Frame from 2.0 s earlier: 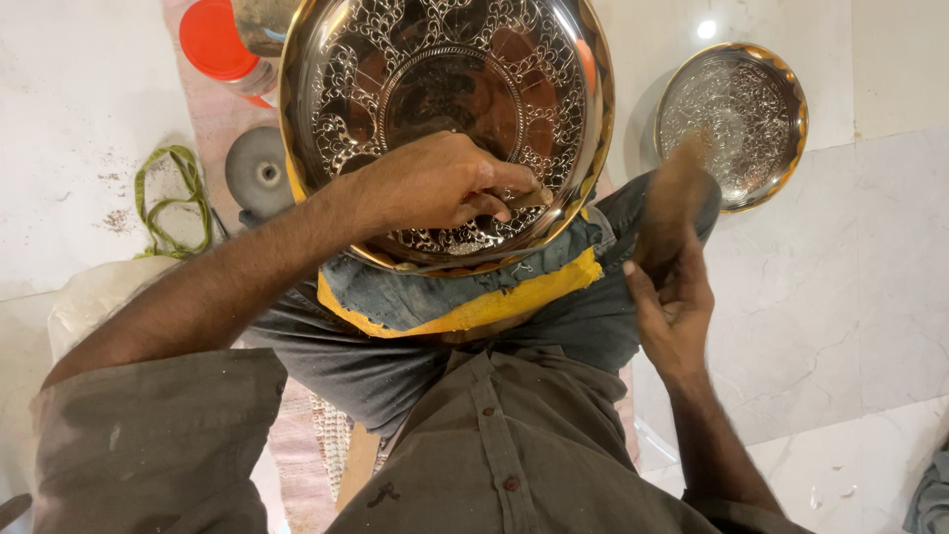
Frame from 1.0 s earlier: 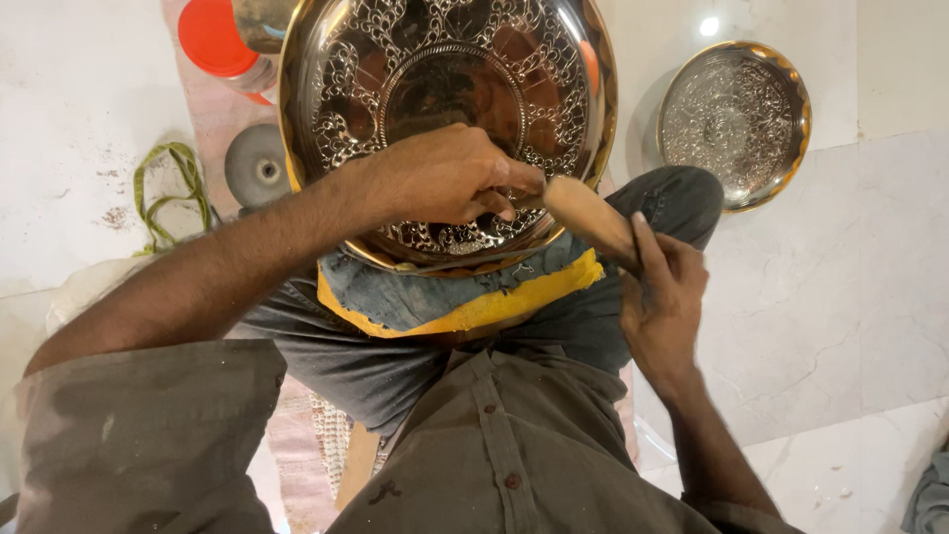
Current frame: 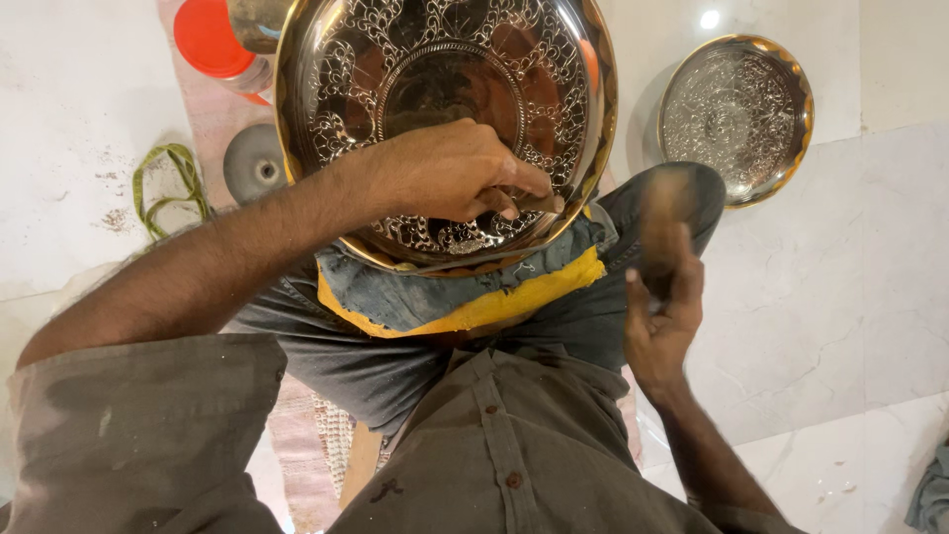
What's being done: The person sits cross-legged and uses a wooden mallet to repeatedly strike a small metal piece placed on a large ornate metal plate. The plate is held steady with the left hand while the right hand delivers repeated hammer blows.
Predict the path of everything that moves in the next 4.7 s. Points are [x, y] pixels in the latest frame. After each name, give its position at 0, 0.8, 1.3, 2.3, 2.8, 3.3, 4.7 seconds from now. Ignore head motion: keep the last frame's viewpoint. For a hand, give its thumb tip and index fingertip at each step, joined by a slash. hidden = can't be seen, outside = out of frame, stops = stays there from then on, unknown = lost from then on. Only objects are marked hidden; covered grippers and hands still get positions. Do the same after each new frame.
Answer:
wooden mallet: [661, 240] [628, 251] [639, 248] [641, 238] [606, 225] [604, 220] [532, 112]
small metal chisel: [537, 205] [539, 206] [537, 208] [531, 198] [523, 196] [473, 164] [424, 184]
left hand: [514, 214]/[552, 195] [513, 215]/[555, 198] [512, 218]/[554, 201] [502, 204]/[536, 189] [494, 200]/[535, 186] [481, 188]/[490, 150] [450, 197]/[430, 177]
right hand: [634, 275]/[672, 227] [632, 286]/[670, 251] [631, 288]/[667, 249] [626, 274]/[660, 225] [629, 282]/[649, 231] [620, 276]/[640, 219] [593, 132]/[518, 88]

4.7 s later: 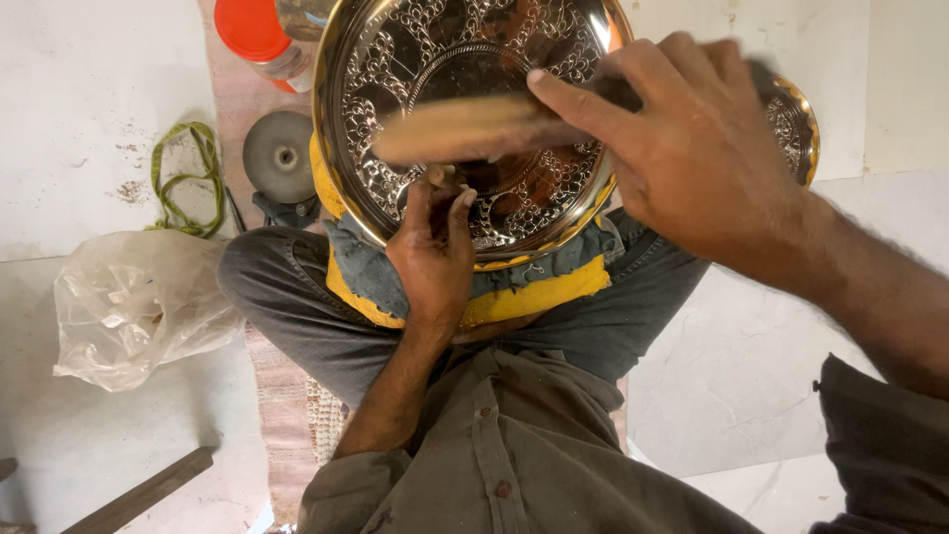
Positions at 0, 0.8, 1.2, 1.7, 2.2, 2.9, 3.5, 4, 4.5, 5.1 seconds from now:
wooden mallet: [556, 119] [575, 124] [574, 127] [550, 131] [582, 133] [523, 119] [541, 144] [533, 140] [525, 123] [538, 152]
small metal chisel: [442, 181] [444, 201] [445, 202] [445, 197] [449, 185] [451, 185] [452, 203] [454, 198] [461, 184] [468, 188]
left hand: [465, 196]/[448, 175] [469, 198]/[452, 173] [469, 198]/[453, 169] [465, 202]/[451, 172] [466, 206]/[457, 170] [462, 207]/[451, 170] [463, 209]/[456, 171] [468, 207]/[461, 177] stops
right hand: [612, 143]/[546, 94] [608, 151]/[538, 110] [603, 153]/[542, 107] [593, 154]/[539, 98] [612, 152]/[571, 105] [595, 165]/[546, 93] [585, 154]/[530, 116] [586, 160]/[549, 98] [590, 168]/[574, 93] [592, 175]/[564, 120]

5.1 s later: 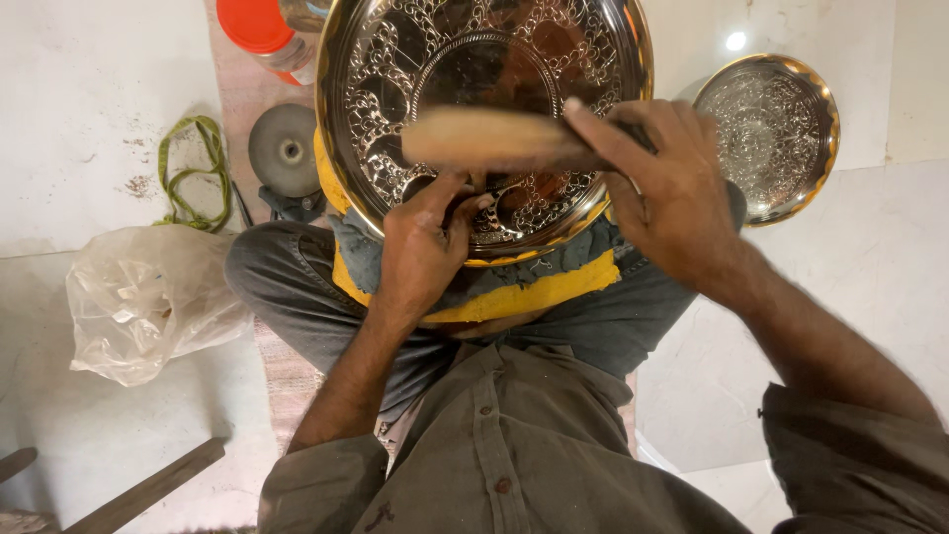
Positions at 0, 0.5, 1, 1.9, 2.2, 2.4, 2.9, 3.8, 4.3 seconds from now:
wooden mallet: [546, 144] [593, 106] [577, 133] [582, 161] [617, 139] [593, 159] [613, 155] [688, 148] [656, 169]
small metal chisel: [474, 181] [478, 175] [482, 174] [490, 178] [497, 175] [501, 174] [504, 178] stops
left hand: [465, 201]/[474, 167] [477, 201]/[479, 162] [476, 199]/[484, 163] [476, 201]/[497, 160] [478, 203]/[500, 161] [488, 201]/[503, 164] [484, 202]/[507, 161] [493, 210]/[509, 165] [492, 208]/[509, 172]
right hand: [601, 167]/[573, 112] [607, 170]/[600, 101] [614, 186]/[607, 127] [626, 202]/[617, 141] [621, 210]/[634, 142] [626, 217]/[630, 148] [626, 225]/[639, 159] [633, 225]/[683, 161] [627, 233]/[651, 170]

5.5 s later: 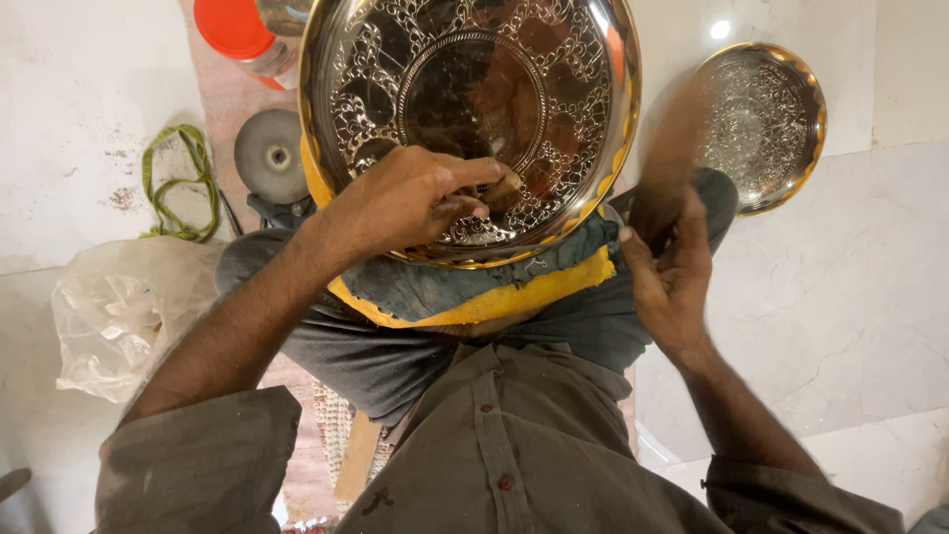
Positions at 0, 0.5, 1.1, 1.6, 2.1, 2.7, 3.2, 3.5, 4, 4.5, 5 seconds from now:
wooden mallet: [667, 171] [594, 196] [639, 234] [625, 245] [661, 237] [597, 242] [602, 243] [653, 253] [615, 251] [629, 230] [596, 230]
small metal chisel: [503, 188] [495, 175] [513, 211] [515, 210] [518, 214] [519, 218] [522, 220] [523, 221] [522, 219] [522, 204] [521, 208]
left hand: [483, 214]/[502, 173] [476, 197]/[505, 160] [483, 223]/[522, 194] [487, 226]/[530, 201] [483, 215]/[530, 204] [493, 230]/[533, 205] [490, 225]/[532, 210] [492, 232]/[535, 215] [487, 224]/[533, 207] [492, 212]/[535, 192] [497, 220]/[538, 194]
right hand: [628, 234]/[654, 171] [631, 255]/[634, 191] [614, 285]/[646, 236] [622, 287]/[650, 231] [620, 285]/[655, 230] [624, 289]/[639, 238] [622, 294]/[641, 246] [625, 292]/[656, 248] [621, 303]/[641, 249] [624, 286]/[660, 228] [614, 286]/[639, 232]

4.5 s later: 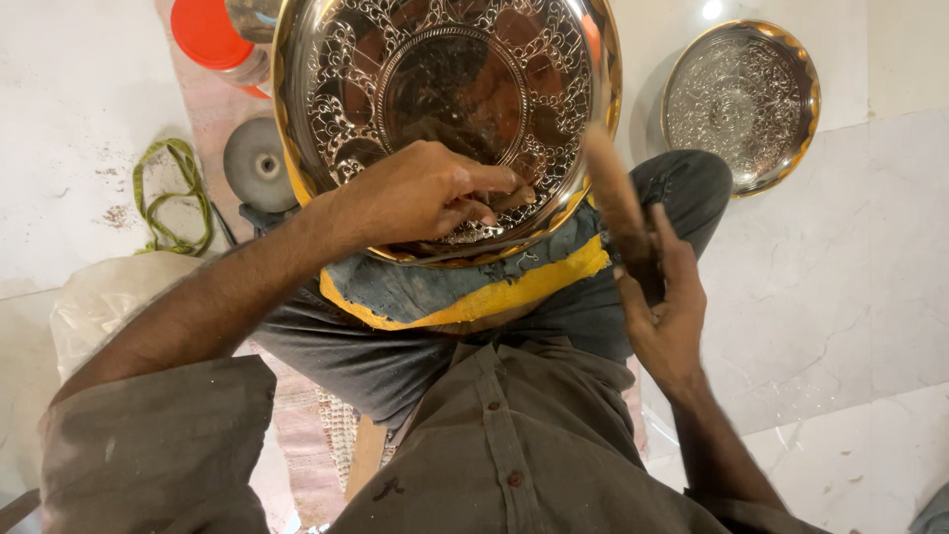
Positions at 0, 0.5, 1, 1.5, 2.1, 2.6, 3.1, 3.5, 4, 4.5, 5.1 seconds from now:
wooden mallet: [623, 218] [590, 220] [605, 225] [628, 236] [673, 232] [629, 231] [619, 223] [630, 208] [606, 188] [644, 219] [594, 194]
left hand: [482, 209]/[525, 186] [488, 216]/[527, 187] [474, 210]/[525, 193] [476, 209]/[523, 198] [479, 216]/[532, 203] [487, 213]/[520, 188] [490, 199]/[526, 175] [481, 205]/[517, 170] [478, 204]/[509, 169] [481, 205]/[516, 168] [483, 203]/[517, 176]
right hand: [621, 275]/[654, 214] [611, 276]/[632, 220] [620, 279]/[638, 227] [620, 279]/[653, 228] [628, 280]/[663, 240] [620, 287]/[645, 232] [623, 280]/[644, 222] [621, 271]/[650, 209] [619, 251]/[651, 182] [621, 247]/[652, 184] [623, 258]/[636, 198]

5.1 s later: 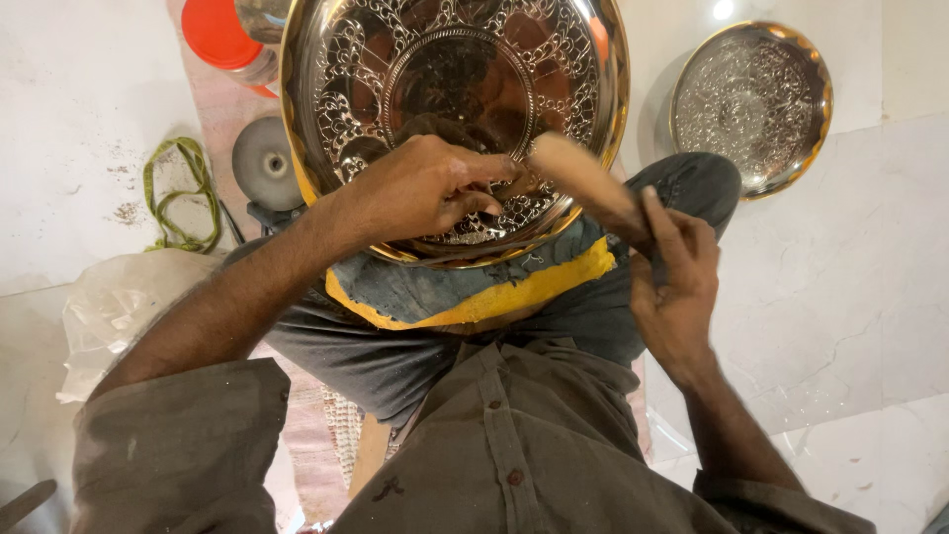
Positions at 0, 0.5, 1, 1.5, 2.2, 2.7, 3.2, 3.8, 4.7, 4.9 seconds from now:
wooden mallet: [601, 196] [681, 185] [598, 201] [625, 205] [632, 192] [407, 196] [367, 248] [400, 221] [546, 129] [531, 126]
small metal chisel: [513, 185] [509, 184] [509, 187] [447, 129] [444, 188] [401, 204] [338, 248] [384, 223] [452, 200] [455, 198]
left hand: [489, 203]/[524, 177] [482, 200]/[519, 178] [493, 205]/[525, 175] [457, 156]/[465, 108] [447, 213]/[453, 175] [404, 229]/[426, 224] [325, 263]/[360, 254] [384, 238]/[412, 230] [464, 217]/[454, 184] [471, 219]/[460, 188]
right hand: [629, 260]/[643, 200] [637, 253]/[683, 196] [638, 261]/[646, 203] [633, 263]/[656, 204] [610, 254]/[638, 201] [464, 261]/[474, 184] [469, 220]/[497, 97] [529, 148]/[567, 64] [601, 190]/[603, 118] [599, 181]/[590, 97]

